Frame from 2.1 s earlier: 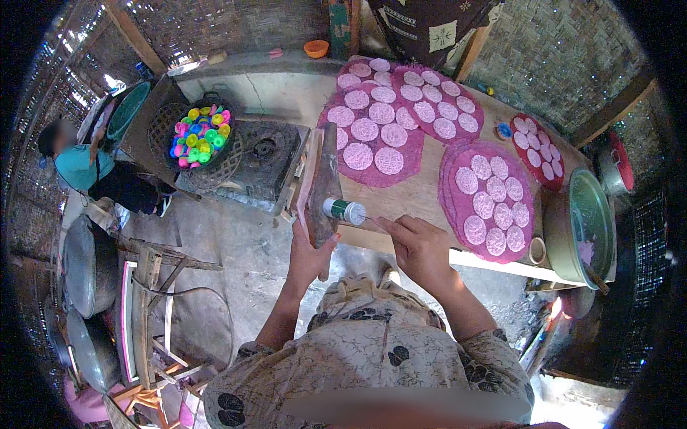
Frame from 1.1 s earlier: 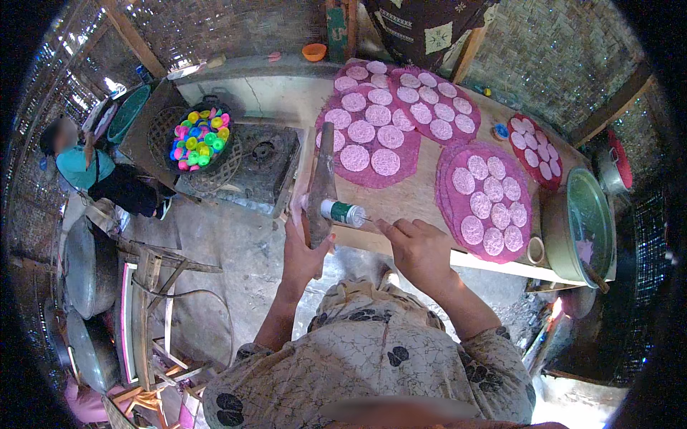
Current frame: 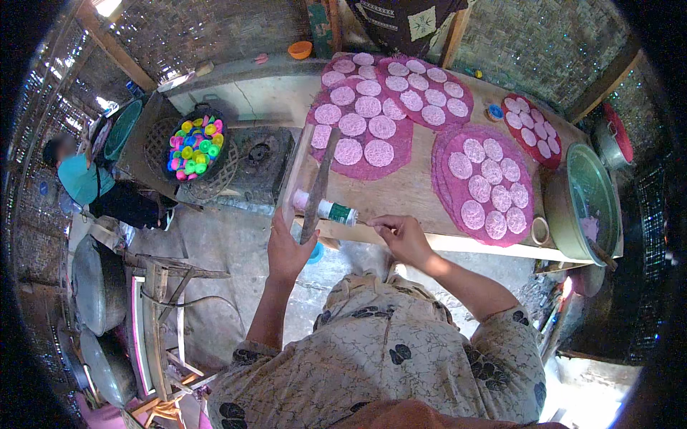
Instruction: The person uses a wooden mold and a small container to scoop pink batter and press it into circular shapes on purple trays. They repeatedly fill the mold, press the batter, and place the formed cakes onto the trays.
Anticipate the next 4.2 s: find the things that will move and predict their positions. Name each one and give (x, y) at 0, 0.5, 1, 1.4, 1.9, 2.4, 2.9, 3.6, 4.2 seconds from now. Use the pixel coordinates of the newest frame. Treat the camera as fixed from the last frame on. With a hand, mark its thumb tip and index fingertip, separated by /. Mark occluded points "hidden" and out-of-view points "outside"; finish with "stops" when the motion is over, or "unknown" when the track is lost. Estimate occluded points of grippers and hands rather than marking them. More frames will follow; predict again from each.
wooden press handle with green can barrel: (319, 196) (345, 212) (377, 213) (376, 210) (376, 209) (372, 207) (373, 207) (375, 185) (374, 189)
wooden plunger with white piston: (293, 182) (325, 201) (368, 190) (373, 185) (371, 185) (370, 184) (371, 184) (370, 161) (369, 166)
thin metal skewer: (367, 224) (389, 242) (414, 246) (412, 248) (408, 251) (404, 252) (437, 263) (464, 250) (456, 252)
left hand: (318, 234)/(277, 207) (337, 247)/(308, 217) (364, 236)/(347, 196) (363, 227)/(354, 187) (361, 225)/(351, 187) (358, 225)/(348, 186) (359, 225)/(349, 187) (370, 211)/(349, 167) (371, 218)/(351, 174)
right hand: (377, 231)/(368, 220) (395, 245)/(389, 240) (414, 256)/(410, 249) (405, 263)/(401, 255) (395, 257)/(390, 258) (389, 257)/(385, 258) (418, 280)/(415, 276) (445, 286)/(449, 260) (440, 280)/(440, 261)

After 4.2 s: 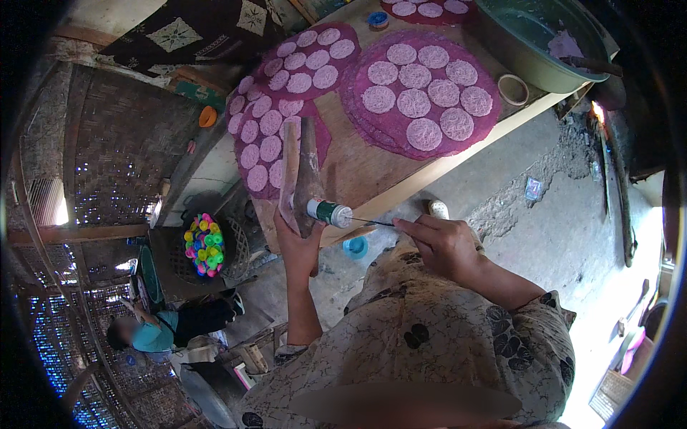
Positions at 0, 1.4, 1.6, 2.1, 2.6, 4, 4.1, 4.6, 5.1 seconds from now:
wooden press handle with green can barrel: (309, 195) (347, 223) (355, 224) (358, 227) (359, 234) (592, 43) (602, 32) (610, 30) (579, 39)
wooden plunger with white piston: (289, 182) (333, 222) (345, 222) hidden hidden (629, 67) hidden hidden (613, 86)
thin metal skewer: (376, 223) hidden hidden (370, 164) (370, 164) (370, 164) (390, 167) (456, 20) hidden
left hand: (324, 221)/(282, 199) (352, 248)/(334, 221) (365, 253)/(346, 225) (371, 256)/(354, 230) (370, 258)/(354, 234) (377, 174)/(372, 165) (376, 175)/(371, 167) (452, 40)/(455, 38) (456, 22)/(447, 6)
right hand: (417, 236)/(399, 221) (344, 157)/(343, 155) (347, 170)/(347, 168) (351, 177)/(355, 175) (349, 183)/(352, 180) (613, 138)/(573, 87) (617, 126)/(580, 79) (626, 114)/(594, 72) (599, 134)/(583, 100)

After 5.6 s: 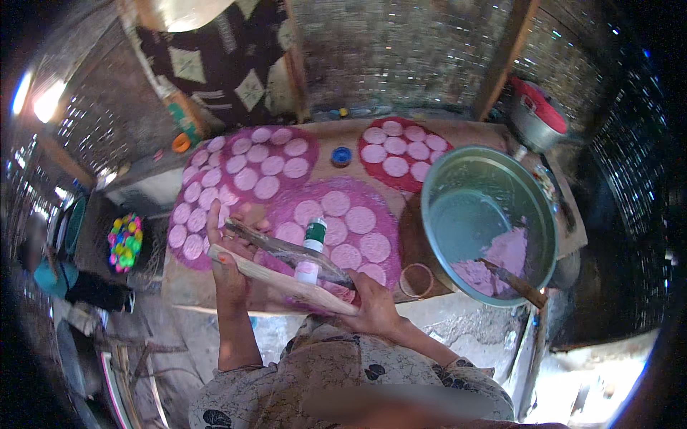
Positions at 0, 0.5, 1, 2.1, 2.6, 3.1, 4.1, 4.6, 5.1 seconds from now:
wooden press handle with green can barrel: (301, 255) (252, 260) (211, 263) stops
wooden plunger with white piston: (290, 285) (270, 282) (252, 279) stops
small blue container: (340, 157) (357, 153) (356, 174) hidden hidden hidden hidden hidden hidden
pink mesh tray with round cakes: (335, 234) (335, 234) (335, 234) (335, 234) (335, 234) (330, 248) (332, 229) (332, 149) (315, 154)
left hand: (222, 258)/(216, 200) (202, 283)/(188, 265) (278, 303)/(282, 288) (265, 268)/(255, 245) (260, 241)/(257, 228) (280, 229)/(277, 223) (283, 207)/(281, 207) (279, 141)/(275, 142) (279, 163)/(274, 149)
right hand: (336, 311)/(346, 269) (328, 178)/(334, 162) (342, 184)/(353, 163) (531, 250)/(541, 249) (588, 275)/(588, 270) (401, 252)/(402, 245) (401, 223)/(402, 216) (382, 117)/(386, 115) (360, 140)/(363, 130)

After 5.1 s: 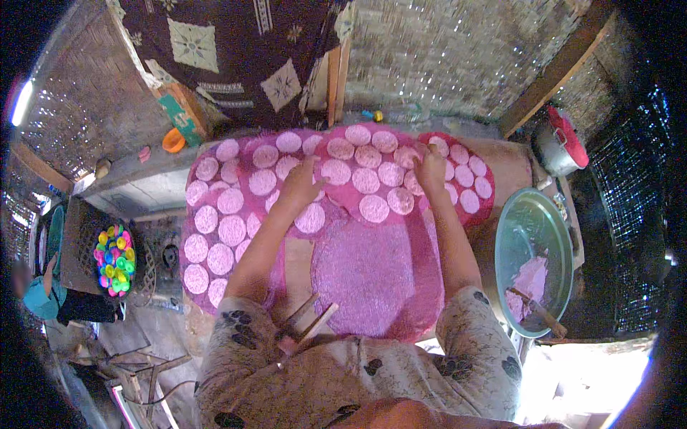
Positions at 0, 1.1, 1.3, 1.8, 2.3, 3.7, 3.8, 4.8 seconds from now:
wooden press handle with green can barrel: (296, 314) (227, 341) (235, 338) (250, 342) (293, 350) (358, 280) stops
wooden plunger with white piston: (311, 329) (255, 361) (247, 361) (259, 375) (302, 369) (366, 282) (366, 283) (361, 280)
round ring mold: (467, 315) (467, 315) (467, 312) (349, 297) hidden (335, 304) stops
left hand: (327, 182)/(319, 162) (263, 344)/(203, 304) (244, 348)/(168, 308) (269, 364)/(223, 322) (173, 319)/(229, 291) (298, 213)/(315, 231) (298, 214)/(315, 232) (296, 201)/(317, 221)
right hand: (418, 160)/(421, 149) (407, 333)/(411, 322) (461, 320)/(469, 310) (354, 317)/(352, 308) (350, 389)/(343, 332) (397, 283)/(403, 310) (397, 284)/(403, 311) (392, 285)/(397, 307)

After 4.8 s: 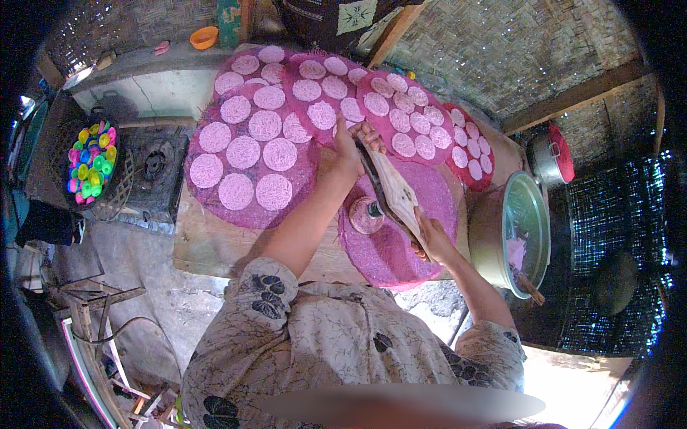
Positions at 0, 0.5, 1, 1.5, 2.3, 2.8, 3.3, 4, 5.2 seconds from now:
wooden press handle with green can barrel: (379, 198) (379, 207) (353, 224) (277, 270) (282, 264) (283, 262) (288, 263) hidden (548, 228)
wooden plunger with white piston: (396, 195) (392, 192) (374, 181) (303, 266) (304, 295) (306, 254) (313, 252) (471, 246) (582, 277)
round ring mold: (366, 216) (366, 216) (366, 216) (377, 225) (382, 253) (385, 253) (385, 253) (389, 255) (390, 246)
left hand: (341, 113)/(360, 134) (332, 112)/(341, 131) (275, 71)/(294, 109) (249, 273)/(279, 287) (128, 260)/(230, 296) unknown
right hand: (418, 209)/(412, 236) (421, 198)/(385, 199) (377, 228)/(386, 203) (367, 248)/(392, 206) (357, 275)/(382, 238) (336, 307)/(326, 305) (340, 306)/(332, 312) (487, 295)/(473, 279) (602, 255)/(611, 252)

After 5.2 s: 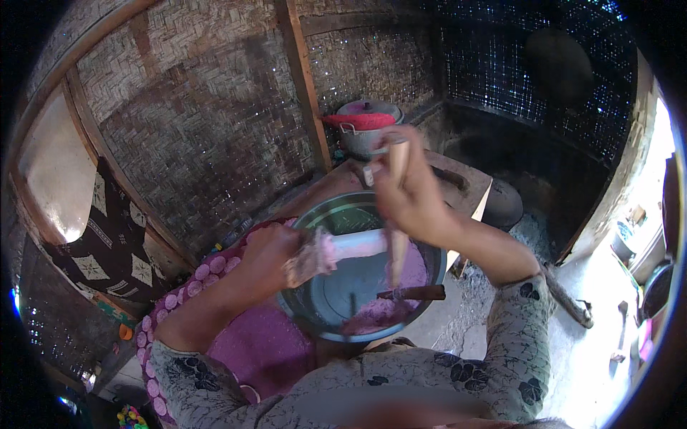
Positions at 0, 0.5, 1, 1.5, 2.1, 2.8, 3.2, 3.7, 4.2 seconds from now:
wooden press handle with green can barrel: (309, 257) (281, 204) (322, 220) (324, 223) (324, 226) (319, 229) (296, 222) (312, 229) (307, 223)
wooden plunger with white piston: (395, 238) (363, 180) (348, 249) (340, 261) (350, 252) (239, 206) (230, 232) (226, 234) (241, 245)
wooden-handled knife: (413, 293) (413, 293) (387, 279) (402, 298) (421, 301) (400, 196) (361, 224) (350, 214) (329, 183)
left hand: (312, 260)/(307, 243) (294, 202)/(294, 188) (346, 222)/(333, 211) (349, 223)/(340, 217) (350, 235)/(333, 216) (321, 197)/(317, 185) (319, 219)/(308, 194) (312, 214)/(304, 194) (328, 218)/(304, 191)
right hand: (382, 164)/(385, 135) (409, 157)/(394, 160) (413, 281)/(399, 273) (417, 304)/(409, 298) (432, 298)/(423, 298) (420, 207)/(411, 193) (406, 241)/(380, 216) (385, 229)/(358, 206) (363, 227)/(358, 200)

